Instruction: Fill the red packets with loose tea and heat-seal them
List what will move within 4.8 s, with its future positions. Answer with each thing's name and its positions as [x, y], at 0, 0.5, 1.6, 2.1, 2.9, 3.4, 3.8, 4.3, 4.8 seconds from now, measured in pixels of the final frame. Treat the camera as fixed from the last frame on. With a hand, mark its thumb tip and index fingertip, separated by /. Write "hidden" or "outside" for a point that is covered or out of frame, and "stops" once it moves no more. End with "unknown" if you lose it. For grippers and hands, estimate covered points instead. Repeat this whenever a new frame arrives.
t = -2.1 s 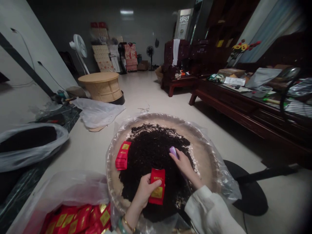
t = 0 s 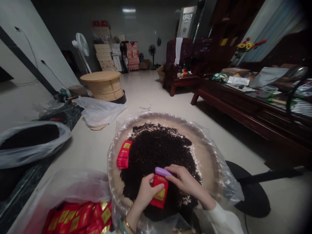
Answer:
purple heat sealer: [165, 173] [165, 174] [183, 161] [189, 169] stops
red tea packet: [159, 191] [159, 192] [159, 192] [127, 175] hidden hidden hidden hidden hidden
red tea packet: hidden hidden hidden hidden [126, 149] [150, 166] [153, 172] [156, 183] [157, 185]
left hand: [165, 185]/[163, 179] [165, 183]/[163, 178] [155, 171]/[156, 182] [142, 162]/[139, 158] [123, 155]/[125, 158] [141, 174]/[151, 174] [149, 173]/[147, 162] [153, 174]/[151, 165] [154, 177]/[156, 172]
right hand: [164, 176]/[162, 175] [165, 176]/[161, 170] [177, 161]/[177, 155] [151, 173]/[149, 160] [166, 170]/[161, 169] [156, 175]/[154, 158] [160, 172]/[153, 164] [162, 173]/[158, 162] [161, 176]/[158, 174]

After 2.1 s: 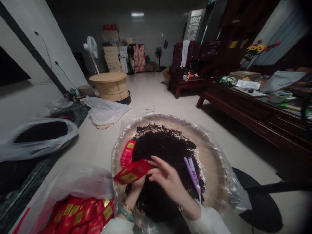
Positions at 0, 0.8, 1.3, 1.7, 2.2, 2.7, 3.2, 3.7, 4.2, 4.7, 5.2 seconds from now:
red tea packet: hidden [130, 148] [154, 166] [157, 172] [160, 183] [160, 185] [159, 190] [160, 189] [161, 191] [161, 181] [151, 174]
left hand: [146, 161]/[142, 157] [127, 154]/[129, 157] [145, 173]/[155, 174] [153, 173]/[151, 162] [156, 174]/[155, 165] [157, 178]/[160, 172] [158, 178]/[160, 182] [158, 179]/[161, 183] [161, 182]/[163, 188] [158, 190]/[162, 174] [152, 176]/[150, 165]
right hand: [155, 172]/[153, 160] [170, 171]/[165, 170] [159, 175]/[158, 158] [163, 173]/[158, 164] [166, 174]/[162, 163] [165, 177]/[162, 175] [166, 187]/[160, 190] [158, 194]/[156, 195] [154, 195]/[160, 206] [162, 177]/[152, 182] [166, 170]/[167, 156]

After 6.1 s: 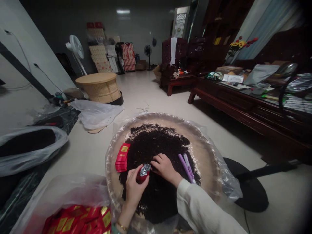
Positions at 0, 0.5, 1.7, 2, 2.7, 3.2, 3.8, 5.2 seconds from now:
red tea packet: [143, 174] [149, 170] [151, 169] [141, 167] [140, 172] [143, 171] [152, 169] [157, 170]
left hand: [145, 175]/[142, 165] [151, 172]/[148, 161] [153, 172]/[150, 160] [145, 167]/[139, 157] [143, 171]/[139, 160] [146, 172]/[142, 161] [155, 171]/[152, 160] [157, 178]/[155, 164]
right hand: [150, 166]/[150, 164] [173, 144]/[165, 146] [169, 154]/[153, 150] [161, 176]/[157, 172] [148, 203]/[146, 201] [167, 193]/[164, 195] [179, 151]/[171, 149] [159, 166]/[161, 167]

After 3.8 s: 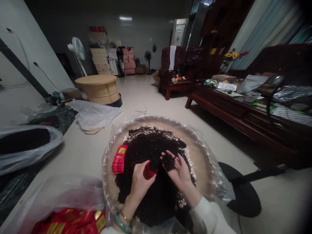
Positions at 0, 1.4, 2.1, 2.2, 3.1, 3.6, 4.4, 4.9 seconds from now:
red tea packet: [149, 171] [154, 172] [152, 175] [152, 175] [152, 184] [154, 185] [156, 194] [153, 186]
left hand: [152, 173]/[149, 161] [154, 180]/[152, 165] [150, 180]/[148, 169] [150, 179]/[148, 170] [158, 195]/[153, 182] [159, 198]/[154, 185] [155, 186]/[160, 183] [149, 180]/[148, 176]
right hand: [175, 153]/[168, 151] [156, 167]/[158, 168] [155, 166]/[152, 161] [155, 163]/[152, 164] [155, 175]/[155, 178] [156, 178]/[155, 170] [149, 176]/[157, 179] [155, 175]/[158, 174]

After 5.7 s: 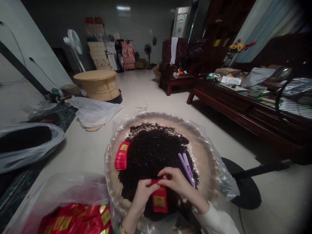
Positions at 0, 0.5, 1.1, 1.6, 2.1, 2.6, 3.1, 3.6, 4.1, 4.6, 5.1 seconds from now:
purple heat sealer: [186, 168] [186, 168] [175, 162] [156, 179] [158, 174] [156, 168] [158, 157] [157, 157] [172, 150] [185, 166] [185, 166]
red tea packet: [159, 197] [157, 194] [155, 191] [156, 198] [154, 194] [152, 188] [153, 173] [152, 174] [153, 172] [157, 179] [79, 199]
left hand: [161, 185]/[161, 186] [165, 188]/[164, 182] [163, 186]/[162, 180] [166, 191]/[163, 187] [152, 170]/[157, 168] [151, 163]/[157, 163] [150, 152]/[161, 163] [150, 153]/[161, 163] [150, 155]/[160, 162] [143, 154]/[151, 162] unknown
right hand: [157, 181]/[157, 180] [168, 163]/[166, 159] [178, 170]/[173, 159] [162, 183]/[155, 180] [160, 178]/[152, 171] [159, 170]/[151, 165] [161, 160]/[156, 156] [160, 161]/[156, 159] [170, 152]/[170, 147] [160, 158]/[162, 166] [132, 178]/[125, 186]

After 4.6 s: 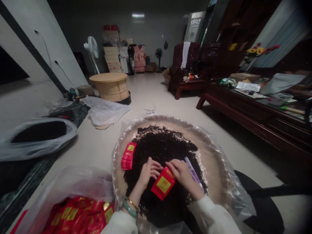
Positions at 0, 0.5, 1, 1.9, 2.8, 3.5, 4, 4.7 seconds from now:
red tea packet: [164, 183] [91, 191] hidden hidden hidden hidden hidden hidden
red tea packet: hidden hidden [133, 154] [155, 166] [159, 184] [160, 184] [161, 178] [160, 183]
right hand: [167, 162]/[169, 170] [140, 178]/[132, 186] [165, 166]/[157, 170] [163, 165]/[157, 158] [164, 167]/[161, 164] [166, 175]/[160, 178] [160, 183]/[160, 188] [159, 185]/[158, 191]

